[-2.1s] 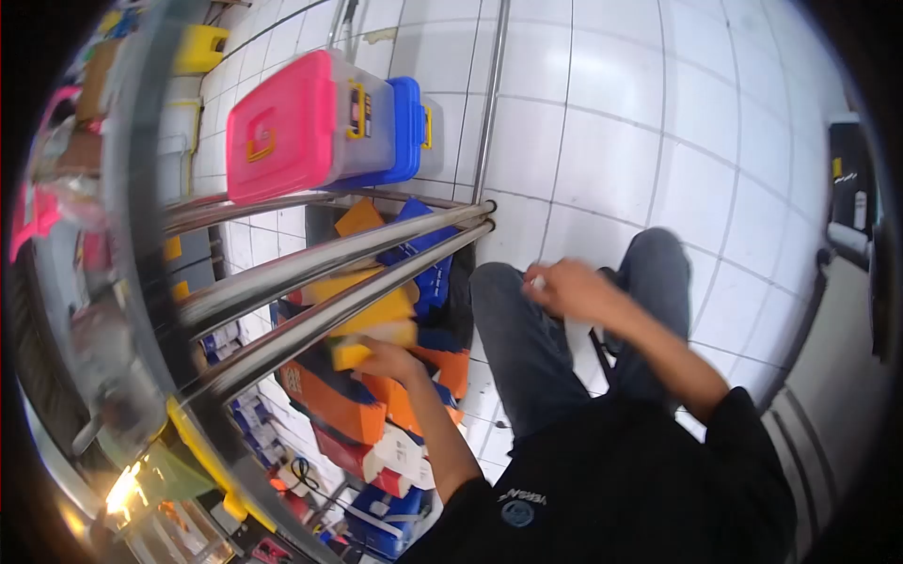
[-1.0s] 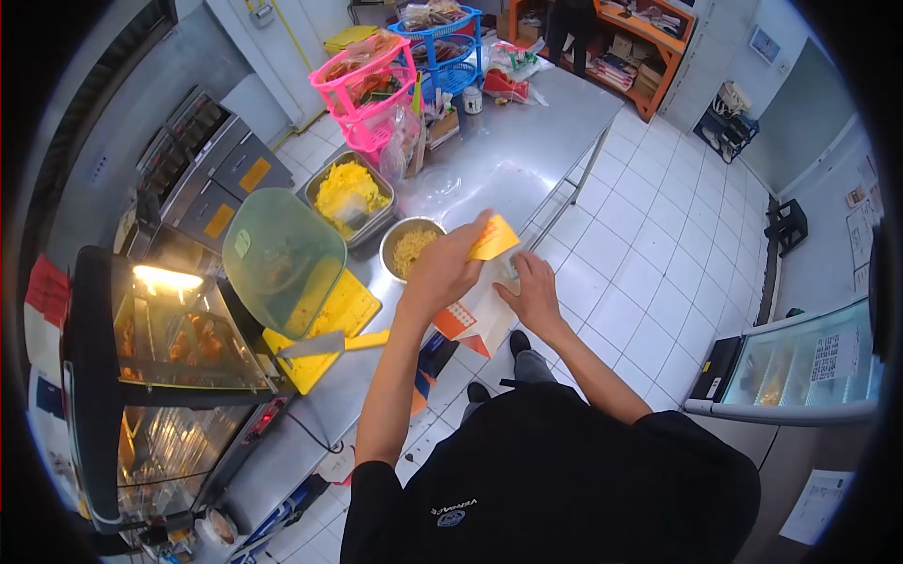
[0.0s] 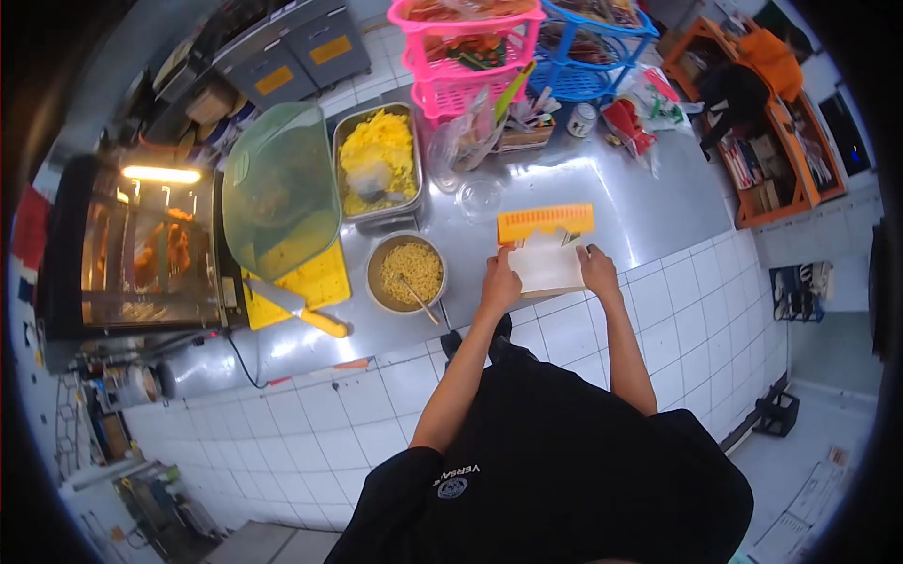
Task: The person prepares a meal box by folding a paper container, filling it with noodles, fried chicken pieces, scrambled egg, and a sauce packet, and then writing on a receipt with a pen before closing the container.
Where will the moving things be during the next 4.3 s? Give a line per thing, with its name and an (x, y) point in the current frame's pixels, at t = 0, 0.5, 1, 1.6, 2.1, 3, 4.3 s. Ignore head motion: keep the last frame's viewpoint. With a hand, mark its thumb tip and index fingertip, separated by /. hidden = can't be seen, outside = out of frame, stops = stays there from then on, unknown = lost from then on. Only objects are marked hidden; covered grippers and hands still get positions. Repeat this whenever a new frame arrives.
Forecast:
yellow paper meal box: (546, 254) (555, 296) (587, 356) (546, 321) (495, 288) (442, 251) (438, 239)
steel noodle bowl: (406, 272) (406, 272) (406, 272) (406, 272) (442, 234) (426, 246) (432, 227)
cooked noodles: (409, 272) (409, 272) (409, 272) (409, 272) (448, 237) hidden (447, 246)
metal fork: (419, 299) (419, 299) (437, 241) (428, 266) (485, 239) hidden (482, 283)
left hand: (510, 275)/(507, 247) (526, 301)/(513, 283) (522, 356)/(521, 342) (512, 353)/(514, 324) (451, 289)/(440, 263) (424, 277)/(405, 250) (404, 258)/(404, 256)
right hand: (581, 252)/(589, 256) (435, 293)/(455, 282) (434, 240)/(445, 244) (416, 267)/(427, 271) (492, 219)/(504, 236) (455, 267)/(457, 267) (475, 282)/(473, 271)

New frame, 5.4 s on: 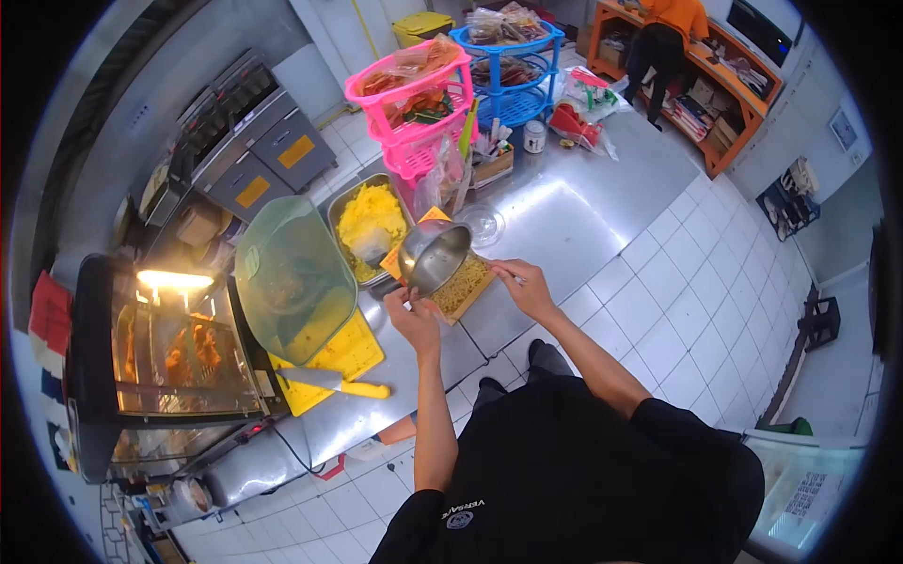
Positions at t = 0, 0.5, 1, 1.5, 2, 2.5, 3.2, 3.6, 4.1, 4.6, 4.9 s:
steel noodle bowl: (435, 257) (516, 213) (547, 190) stops
metal fork: (483, 259) (550, 218) (496, 238) (484, 253) (471, 268) (548, 191) hidden hidden hidden hidden hidden
left hand: (415, 293)/(412, 293) (496, 238)/(489, 241) (484, 275)/(478, 282) (436, 312)/(433, 307) (436, 318)/(431, 311) (438, 310)/(433, 305) (357, 309)/(343, 310) (297, 393)/(296, 404) outside (228, 553)/(225, 555) (199, 540)/(196, 542)
right hand: (497, 274)/(493, 266) (561, 207)/(558, 213) (517, 239)/(510, 240) (473, 309)/(470, 307) (483, 274)/(480, 272) (569, 185)/(571, 187) (359, 247)/(355, 241) (309, 374)/(311, 360) outside (196, 529)/(197, 540) (172, 517)/(177, 527)

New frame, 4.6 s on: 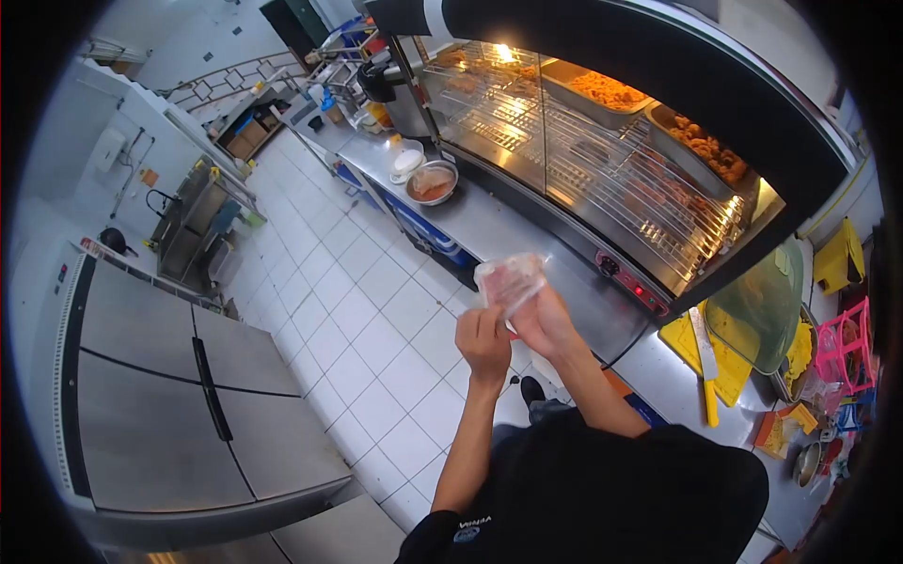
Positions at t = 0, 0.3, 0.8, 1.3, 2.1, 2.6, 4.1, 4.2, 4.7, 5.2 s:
left hand: (497, 318)/(499, 318) (454, 238)/(453, 236) (407, 176)/(401, 170) (392, 192)/(390, 185) (394, 179)/(389, 176) (388, 187)/(391, 183) (374, 248)/(371, 255) (367, 269)/(364, 274) (365, 255)/(365, 261) (350, 270)/(350, 276)
right hand: (537, 260)/(503, 259) (487, 186)/(462, 194) (424, 126)/(407, 125) (401, 122)/(403, 127) (414, 150)/(424, 150) (408, 151)/(414, 151) (417, 168)/(419, 174) (405, 165)/(404, 172) (366, 184)/(371, 196) (371, 185)/(372, 201)

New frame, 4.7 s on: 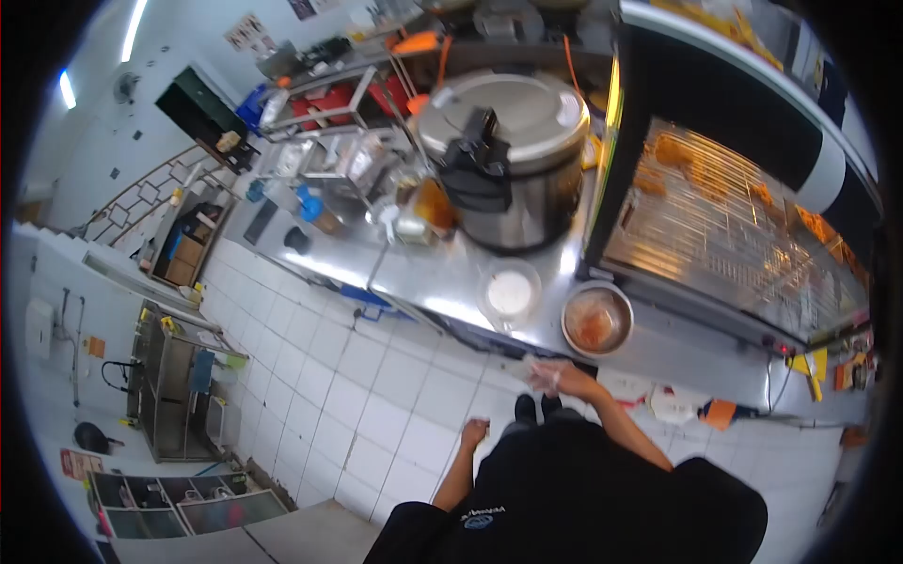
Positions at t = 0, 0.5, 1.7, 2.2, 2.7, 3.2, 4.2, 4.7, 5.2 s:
clear plastic container: (509, 290) (509, 290) (518, 296) (416, 338) (299, 331) (285, 253) (278, 150) (255, 150) (256, 142)
left hand: (489, 418)/(484, 421) (485, 447)/(483, 451) (296, 359)/(300, 360) (268, 398)/(270, 399) (222, 262)/(226, 265) (212, 265)/(214, 268) (303, 81)/(304, 75) (317, 72)/(321, 64) (319, 70)/(324, 63)
right hand: (534, 365)/(530, 371) (523, 356)/(520, 371) (524, 313)/(529, 330) (411, 359)/(419, 365) (296, 342)/(301, 347) (246, 297)/(248, 300) (268, 160)/(267, 163) (248, 155)/(248, 157) (248, 147)/(249, 148)

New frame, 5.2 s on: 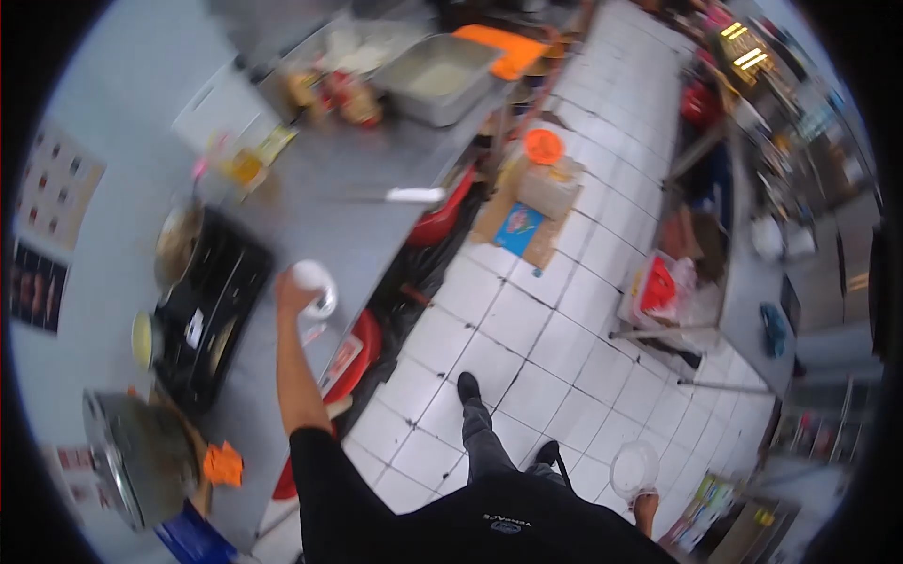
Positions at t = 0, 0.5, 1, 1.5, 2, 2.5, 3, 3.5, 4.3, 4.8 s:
clear plastic container: (635, 470) (659, 504) (716, 507) (794, 420) (831, 352) (823, 241) (790, 151) (782, 155) stops
white kitchen scale: (313, 288) (629, 412) (767, 417) (817, 355) (816, 264) (796, 177) (784, 156) stops
left hand: (323, 292)/(301, 268) (635, 430)/(632, 387) (768, 430)/(778, 399) (819, 367)/(823, 342) (823, 271)/(818, 252) (803, 180)/(797, 169) (791, 159)/(787, 154) (790, 167)/(787, 169) (788, 183)/(786, 187) (785, 195)/(784, 199)
right hand: (642, 489)/(638, 489) (660, 523)/(658, 521) (709, 521)/(708, 519) (743, 486)/(739, 489) (829, 362)/(828, 362) (825, 250)/(824, 250) (796, 159)/(794, 159) (783, 149)/(780, 149) (786, 137)/(784, 141) (789, 119)/(785, 124)

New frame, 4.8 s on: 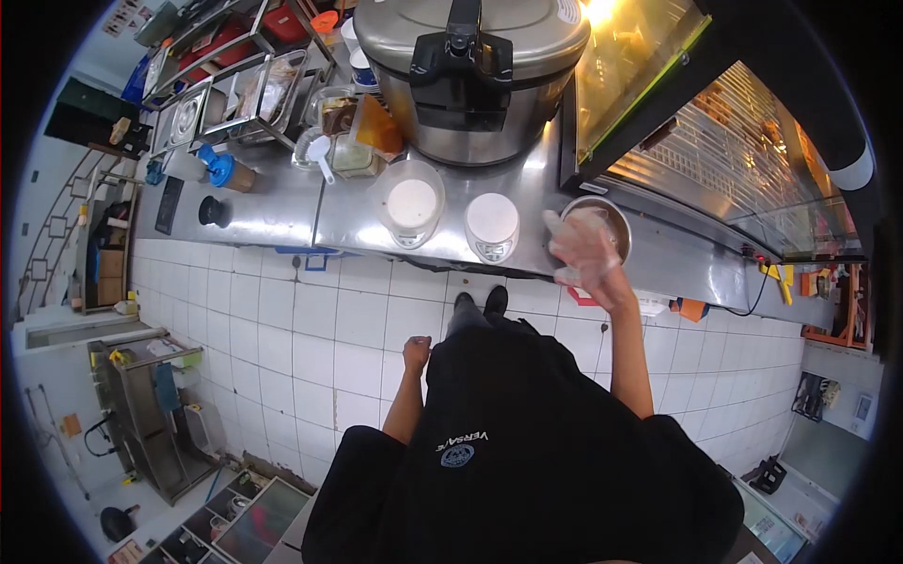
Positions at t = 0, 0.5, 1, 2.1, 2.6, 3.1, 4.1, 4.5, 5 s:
steel tray of fried chicken pieces: hidden hidden hidden (833, 199) (840, 252) (802, 329) (694, 267) stops
left hand: (429, 336)/(426, 340) (415, 283)/(416, 283) (470, 310)/(471, 307) (638, 314)/(623, 317) (812, 279)/(805, 275) (788, 328)/(782, 324) (683, 302)/(668, 293) (660, 318)/(649, 313) (573, 392)/(564, 394)
right hand: (605, 228)/(572, 223) (796, 297)/(785, 279) (814, 276)/(820, 272) (840, 242)/(845, 237) (842, 304)/(846, 298) (801, 378)/(808, 374) (687, 271)/(683, 261) (700, 265)/(694, 254) (666, 271)/(662, 260)

